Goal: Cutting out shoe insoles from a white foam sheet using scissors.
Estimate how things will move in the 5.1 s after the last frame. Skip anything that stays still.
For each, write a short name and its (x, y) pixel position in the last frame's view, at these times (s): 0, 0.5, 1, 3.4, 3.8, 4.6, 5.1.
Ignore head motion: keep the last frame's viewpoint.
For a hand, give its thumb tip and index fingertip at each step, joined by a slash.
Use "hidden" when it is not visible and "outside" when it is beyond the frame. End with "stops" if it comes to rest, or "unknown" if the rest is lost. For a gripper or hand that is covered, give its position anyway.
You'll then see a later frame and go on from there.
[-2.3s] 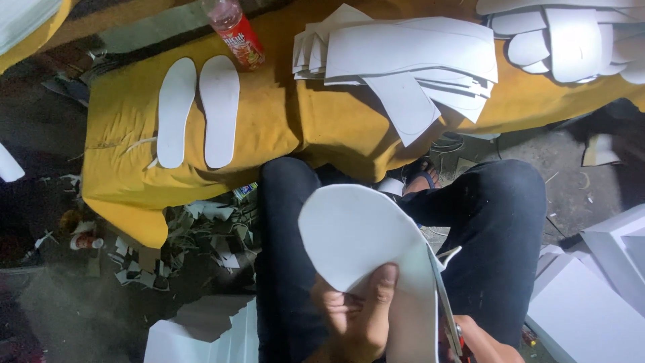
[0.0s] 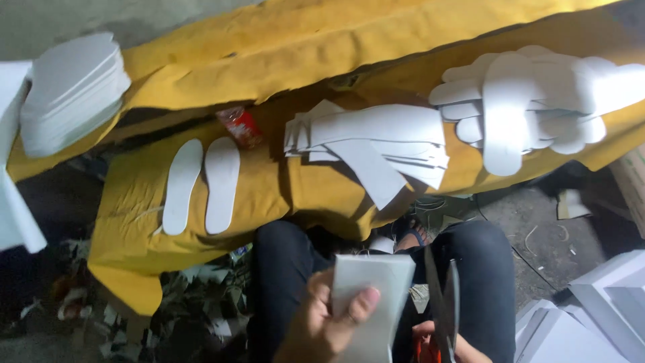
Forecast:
white foam piece with traced insole outline: (371, 302) (364, 330) (367, 333) hidden outside (307, 357) (295, 303)
left hand: (399, 308)/(392, 277) (366, 317)/(353, 300) (376, 325)/(357, 310) unknown

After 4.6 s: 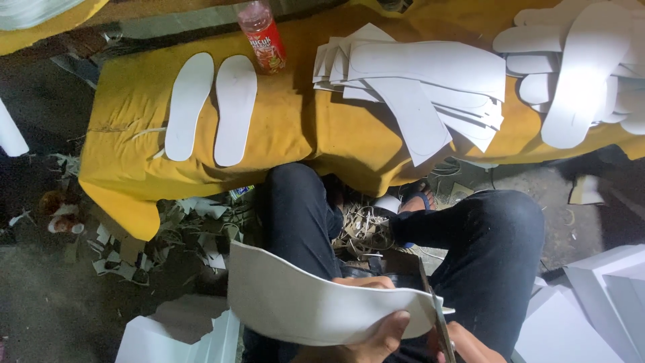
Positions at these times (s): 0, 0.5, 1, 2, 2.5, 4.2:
white foam piece with traced insole outline: (322, 308) (323, 254) (341, 235) (338, 233) (336, 232) (331, 244)
left hand: (337, 285)/(362, 297) (401, 308)/(394, 282) (396, 310)/(393, 295) (398, 292)/(387, 292) (391, 287)/(388, 291) (362, 274)/(342, 262)
right hand: (422, 349)/(418, 348) (434, 348)/(432, 360) (452, 357)/(442, 342) (439, 356)/(425, 352) outside/(431, 358) unknown

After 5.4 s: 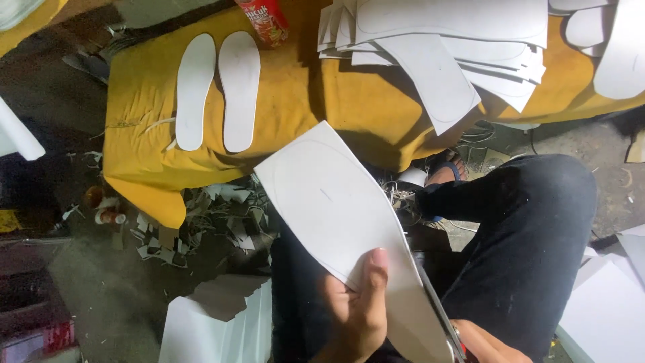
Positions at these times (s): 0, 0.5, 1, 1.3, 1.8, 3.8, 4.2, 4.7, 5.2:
red-handled scissors: (443, 321) (447, 318) (450, 316) (450, 315) (457, 308) (472, 311) (471, 311) (473, 314) (473, 316)
white foam piece with traced insole outline: (353, 237) (358, 238) (371, 241) (375, 240) (392, 248) (402, 271) (411, 280) (407, 285) (408, 285)
left hand: (385, 260)/(371, 253) (382, 261)/(369, 249) (411, 285)/(393, 262) (398, 269)/(383, 247) (412, 262)/(397, 251) (412, 275)/(407, 247) (426, 283)/(418, 283) (420, 283)/(419, 267) (420, 283)/(421, 263)

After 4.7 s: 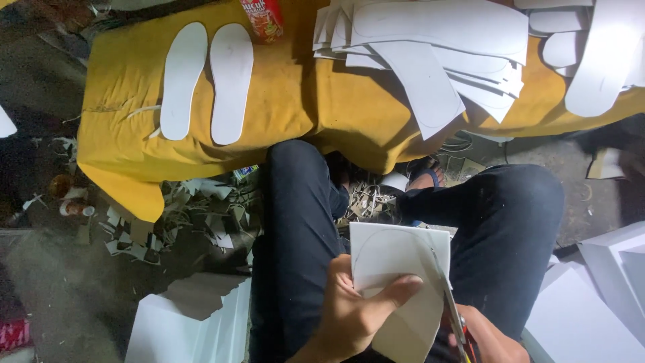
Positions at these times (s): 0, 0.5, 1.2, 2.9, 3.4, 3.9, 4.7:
white foam piece with traced insole outline: (402, 282) (404, 283) (413, 284) hidden (324, 278) (323, 238) (333, 249)
left hand: (416, 281)/(413, 266) (416, 280)/(415, 262) (424, 285)/(423, 289) unknown
right hand: (462, 329)/(433, 313) (471, 331)/(436, 314) (488, 344)/(443, 340) (435, 321)/(413, 320) (432, 329)/(430, 329) (460, 333)/(439, 331) (437, 345)/(434, 317)

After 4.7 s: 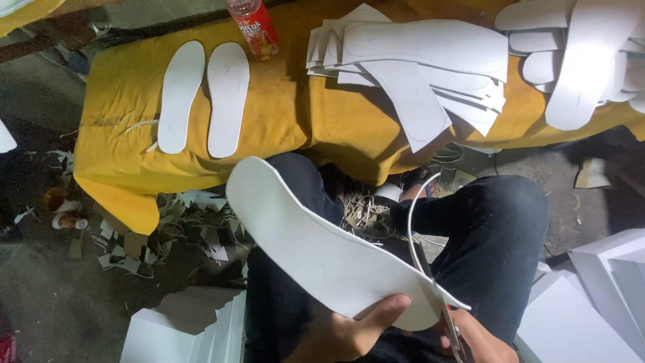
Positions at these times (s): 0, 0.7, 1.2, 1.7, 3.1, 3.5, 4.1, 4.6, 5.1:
red-handled scissors: (446, 321) (441, 324) (446, 328) (450, 328) (481, 300) (420, 296) (424, 318) stops
white foam piece with traced insole outline: (324, 257) (318, 251) (320, 250) (342, 251) (350, 241) (357, 243) (345, 228) (344, 235) (330, 231)
left hand: (389, 311)/(405, 298) (391, 301)/(394, 283) (396, 305)/(391, 266) (407, 313)/(404, 288) (404, 308)/(401, 285) (374, 271)/(359, 272) (389, 278)/(365, 253) (379, 277)/(368, 260) (358, 262)/(347, 247)
right hand: (429, 353)/(426, 324) (443, 339)/(424, 340) (435, 361)/(434, 352) (444, 343)/(431, 333) (452, 336)/(449, 333) (405, 323)/(402, 321) (412, 337)/(407, 334) (416, 340)/(416, 350) (422, 344)/(414, 347)

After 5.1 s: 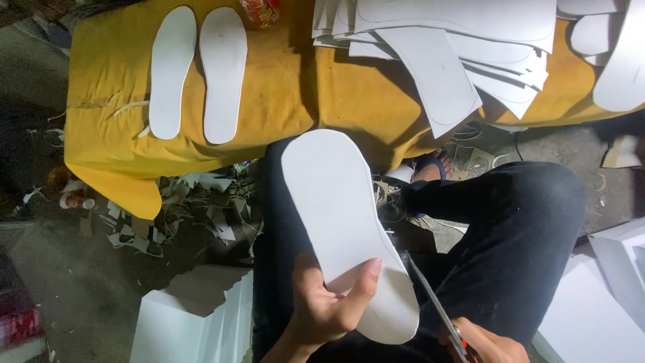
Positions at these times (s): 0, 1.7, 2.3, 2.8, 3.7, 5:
red-handled scissors: (443, 318) (446, 326) (445, 339) (444, 343) (440, 329) (427, 325)
white foam piece with traced insole outline: (347, 237) (381, 258) (384, 272) (390, 277) (425, 291) (407, 285)
left hand: (379, 274)/(366, 257) (399, 293)/(383, 274) (404, 295)/(392, 307) (402, 294)/(403, 313) (435, 282)/(420, 260) (413, 266)/(405, 278)
right hand: (440, 341)/(431, 345) (459, 348)/(448, 361) (436, 354)/(426, 355) (464, 359)/outside (445, 354)/(418, 344) (435, 349)/(417, 335)

